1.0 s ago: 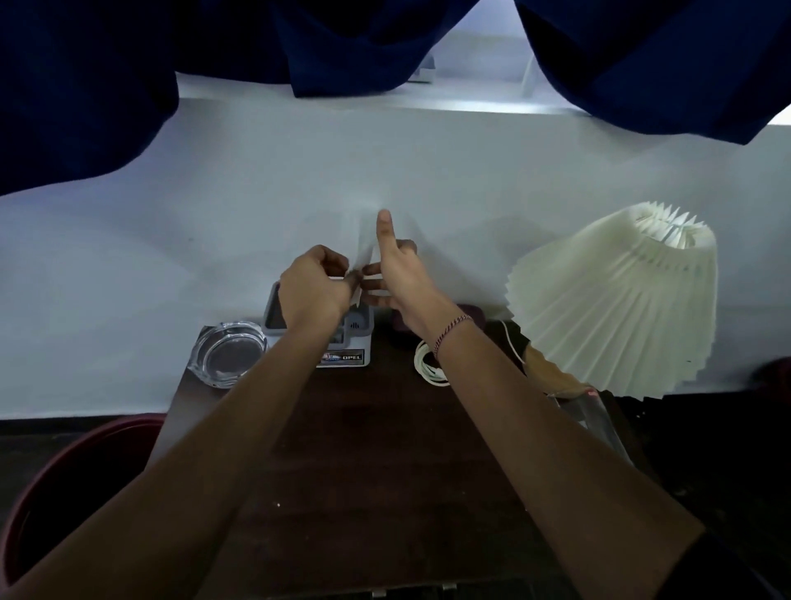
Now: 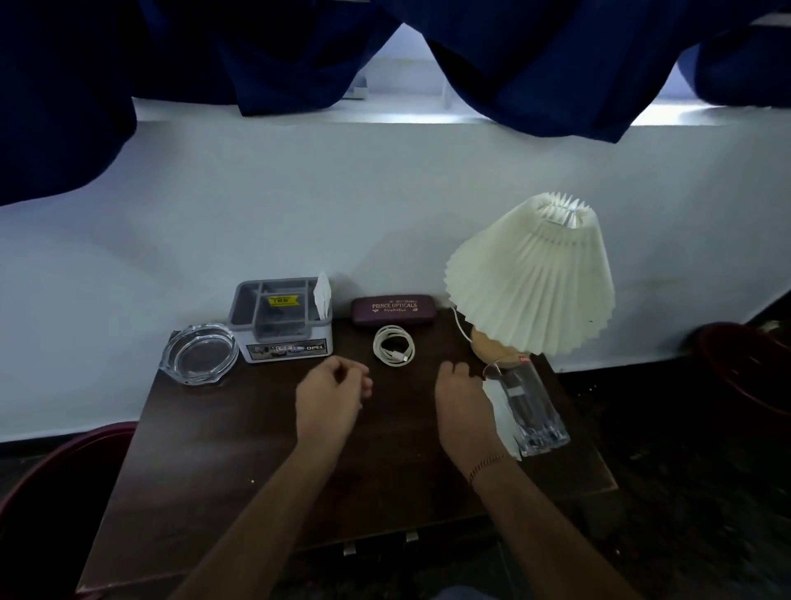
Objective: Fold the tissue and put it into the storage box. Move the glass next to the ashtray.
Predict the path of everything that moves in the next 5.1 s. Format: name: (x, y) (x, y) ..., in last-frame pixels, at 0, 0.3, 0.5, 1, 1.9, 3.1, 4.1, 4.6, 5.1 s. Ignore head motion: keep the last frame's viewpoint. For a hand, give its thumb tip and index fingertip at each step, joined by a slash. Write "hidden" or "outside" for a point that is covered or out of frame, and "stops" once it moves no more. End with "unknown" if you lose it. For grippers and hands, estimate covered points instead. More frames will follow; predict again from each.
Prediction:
folded white tissue: (502, 417) (501, 419) (484, 423) (393, 433) (326, 368) (251, 293) stops
clear drinking glass: (529, 407) (529, 407) (529, 407) (529, 407) (529, 407) (495, 406) (380, 401) (193, 346) (172, 326)
left hand: (352, 369)/(368, 370) (367, 390)/(381, 392) (367, 395)/(380, 397) (358, 431)/(352, 417) (319, 365)/(308, 359) (229, 308)/(220, 297) (391, 434)/(359, 390) (249, 358)/(204, 343) (213, 334)/(171, 331)
right hand: (454, 411)/(445, 374) (468, 410)/(454, 387) (452, 413)/(439, 384) (387, 418)/(393, 386) (387, 396)/(390, 382) (462, 397)/(480, 356) (360, 394)/(401, 338) (246, 379)/(287, 309) (281, 415)/(298, 363)

